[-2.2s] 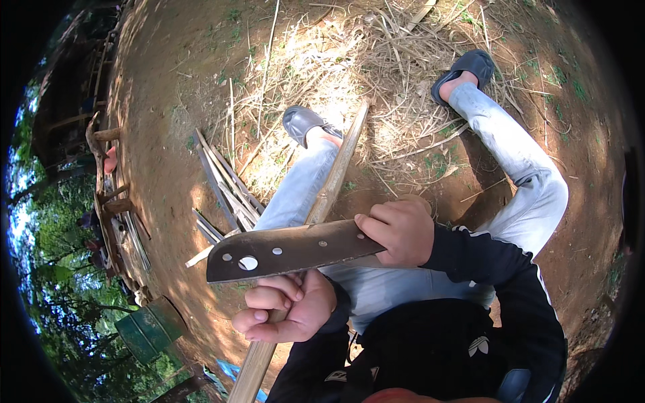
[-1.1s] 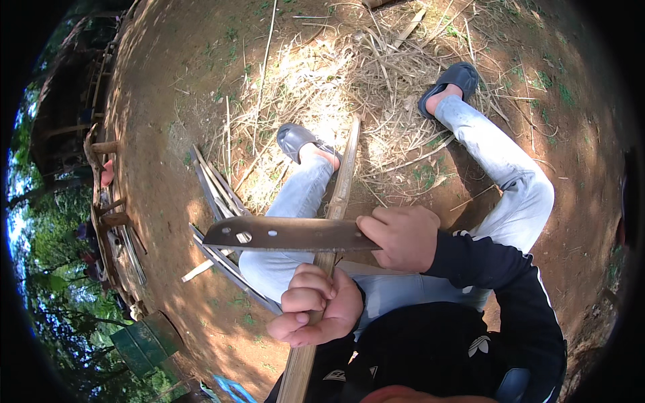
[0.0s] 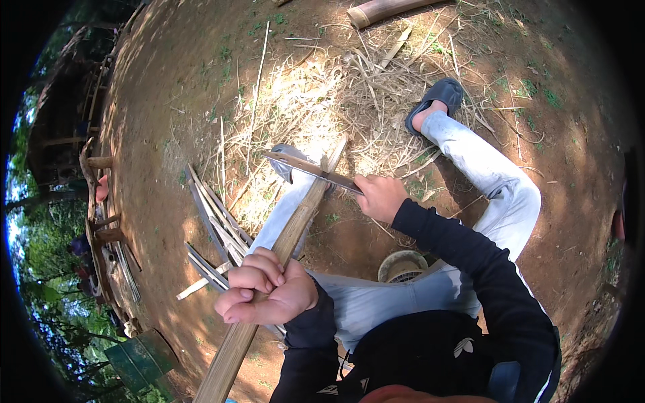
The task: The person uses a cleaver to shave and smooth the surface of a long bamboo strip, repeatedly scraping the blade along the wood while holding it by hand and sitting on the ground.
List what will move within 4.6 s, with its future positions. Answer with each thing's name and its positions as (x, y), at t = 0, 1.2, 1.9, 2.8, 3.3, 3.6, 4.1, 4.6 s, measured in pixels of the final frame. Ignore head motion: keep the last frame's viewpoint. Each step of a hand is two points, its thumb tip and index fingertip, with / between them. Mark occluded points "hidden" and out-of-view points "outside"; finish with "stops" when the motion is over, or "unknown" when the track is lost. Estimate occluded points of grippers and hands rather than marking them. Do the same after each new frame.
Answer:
metal cleaver with holes and wooden handle: (326, 175) (333, 138) (373, 161) (394, 178) (358, 158) (362, 187) (370, 170) (401, 169)
long bamboo strip: (287, 240) (195, 85) (161, 175) (142, 193) (223, 267) (210, 340) (156, 268) (140, 225)
left hand: (222, 319)/(244, 292) (199, 40)/(238, 79) (144, 142)/(195, 147) (124, 183)/(155, 174) (214, 256)/(233, 245) (198, 327)/(230, 320) (156, 258)/(186, 258) (128, 210)/(174, 214)
right hand: (363, 197)/(361, 183) (356, 182)/(358, 169) (387, 188)/(389, 182) (411, 201)/(414, 207) (359, 206)/(362, 206) (386, 208)/(389, 201) (383, 200)/(388, 199) (409, 188)/(417, 185)

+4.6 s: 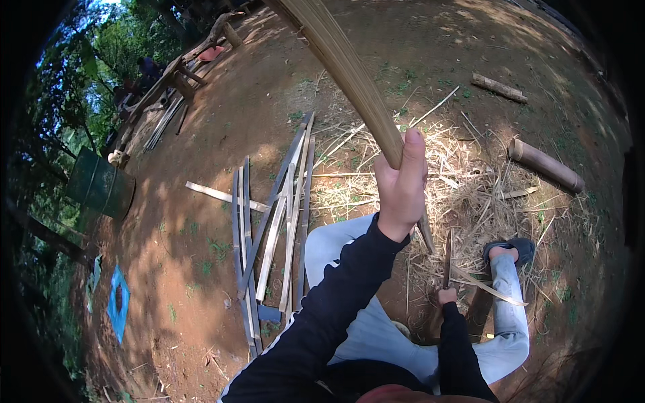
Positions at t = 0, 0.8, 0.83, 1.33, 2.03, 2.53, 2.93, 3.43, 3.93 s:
metal cleaver with holes and wooden handle: (447, 270) (453, 174) (443, 153) (450, 196) (441, 192) (455, 189) (462, 192) stops
long bamboo strip: (388, 136) (494, 198) (574, 173) (486, 213) (470, 206) (482, 199) (491, 203) (490, 203) (485, 204)
left hand: (416, 123)/(422, 163) (510, 264)/(458, 184) (453, 267)/(401, 198) (272, 333)/(261, 320) (282, 335)/(262, 324) (284, 333)/(270, 321) (284, 332)/(267, 320) (283, 332)/(265, 322) (283, 333)/(262, 333)
right hand: (442, 287)/(447, 290) (461, 222)/(467, 222) (458, 222)/(465, 223) (455, 214)/(460, 223) (446, 212)/(455, 199) (465, 218)/(461, 195) (469, 219)/(470, 199) (465, 218)/(471, 202) (457, 213)/(467, 220)

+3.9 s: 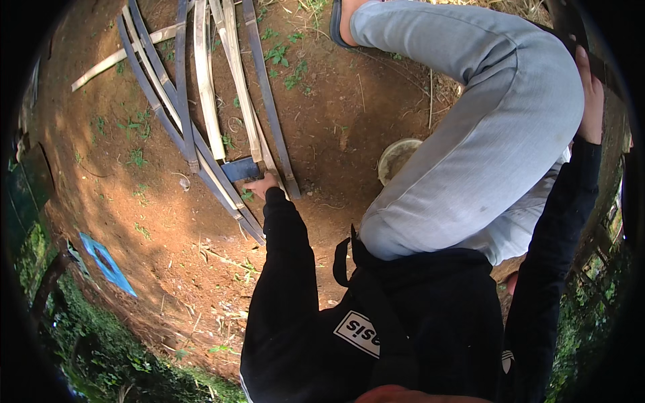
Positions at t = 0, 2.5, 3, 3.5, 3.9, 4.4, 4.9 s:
metal cleaver with holes and wooden handle: (570, 28) (520, 95) (494, 84) (500, 97) (495, 89) (515, 48) (474, 66)
right hand: (574, 52)/(565, 58) (516, 109)/(511, 93) (491, 112)/(486, 108) (498, 102)/(494, 103) (488, 99)/(486, 101) (511, 94)/(515, 83) (475, 93)/(476, 93)

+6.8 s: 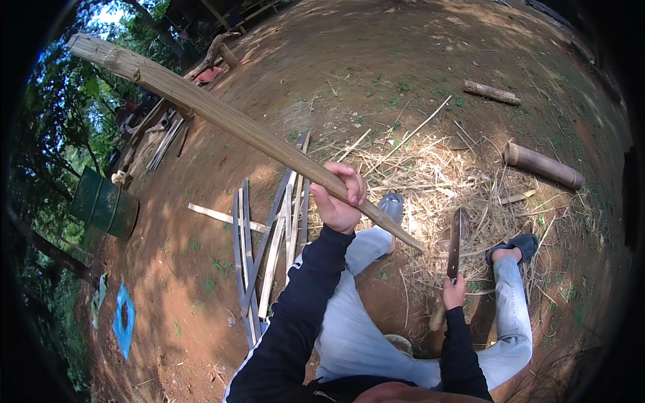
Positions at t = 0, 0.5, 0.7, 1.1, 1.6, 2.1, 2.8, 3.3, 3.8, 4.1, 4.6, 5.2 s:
metal cleaver with holes and wooden handle: (455, 257) (462, 255) (494, 255) (610, 239) (536, 178) (461, 240) (440, 274) (420, 291) (440, 289) (439, 284) (406, 297) (417, 291)
long bamboo strip: (302, 164) (298, 189) (347, 203) (552, 260) (458, 177) (330, 276) (425, 313) (426, 312) (433, 307) (429, 306) (427, 307) (435, 303)
left hand: (306, 184)/(349, 175) (285, 174)/(324, 192) (360, 195)/(391, 228) (455, 243)/(450, 232) (479, 215)/(476, 203) (412, 259)/(410, 266) (423, 347)/(419, 341) (409, 352)/(415, 340) (417, 358)/(430, 342) (411, 361)/(418, 352) (415, 347)/(416, 338) (422, 348)/(423, 338)
right hand: (448, 279)/(451, 278) (457, 267)/(451, 271) (491, 282)/(472, 271) (585, 263)/(579, 261) (517, 230)/(528, 179) (461, 276)/(459, 275) (451, 305)/(452, 291) (445, 314)/(448, 303) (447, 306)/(449, 304) (447, 308)/(449, 300) (437, 316)/(438, 298) (440, 318)/(442, 303)

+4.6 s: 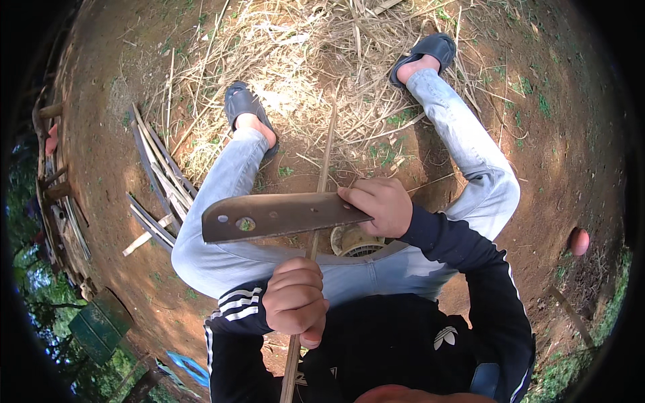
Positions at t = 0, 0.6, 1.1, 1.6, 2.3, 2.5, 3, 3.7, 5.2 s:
metal cleaver with holes and wooden handle: (302, 214) (314, 195) (320, 177) (311, 183) (315, 192) (326, 162) (319, 185) (314, 149) (321, 168)
long bamboo strip: (310, 254) (318, 244) (323, 248) (319, 251) (316, 252) (318, 247) (308, 247) (300, 243) (297, 229)
left hand: (316, 340)/(323, 304) (323, 344)/(331, 304) (338, 349)/(340, 308) (329, 353)/(335, 308) (331, 354)/(334, 310) (328, 354)/(331, 308) (311, 355)/(319, 306) (297, 358)/(306, 308) (243, 382)/(264, 349)
right hand: (361, 207)/(344, 189) (366, 205)/(356, 188) (367, 190)/(367, 181) (364, 189)/(362, 180) (363, 183)/(370, 179) (372, 174)/(371, 167) (363, 200)/(359, 189) (361, 171)/(361, 163) (365, 177)/(363, 170)

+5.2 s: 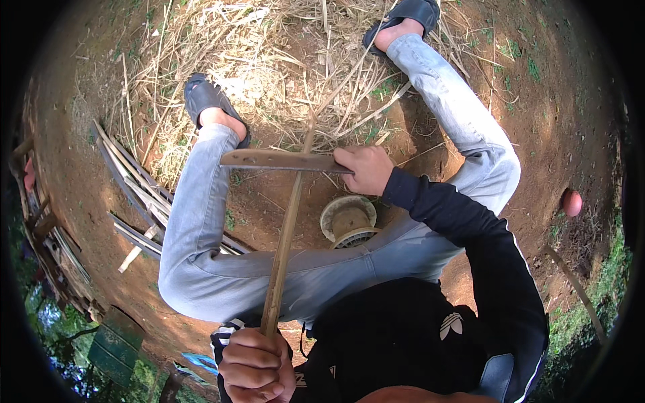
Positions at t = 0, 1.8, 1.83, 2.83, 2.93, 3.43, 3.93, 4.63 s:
metal cleaver with holes and wooden handle: (300, 161) (310, 127) (299, 130) (337, 125) stops
long bamboo strip: (282, 252) (262, 232) (259, 233) (59, 293) (42, 242) (79, 148) (77, 145) (92, 164)
left hand: outside/(272, 383) outside/(222, 378) outside/(222, 379) (42, 273)/(72, 281) (36, 229)/(61, 241) (68, 185)/(85, 142) (72, 198)/(68, 160) (73, 221)/(70, 190)
right hand: (350, 163)/(347, 156) (342, 149)/(340, 139) (338, 155)/(335, 145) (355, 110)/(356, 87) (335, 140)/(326, 108) (335, 179)/(340, 166) (344, 173)/(346, 174) (339, 185)/(337, 174)

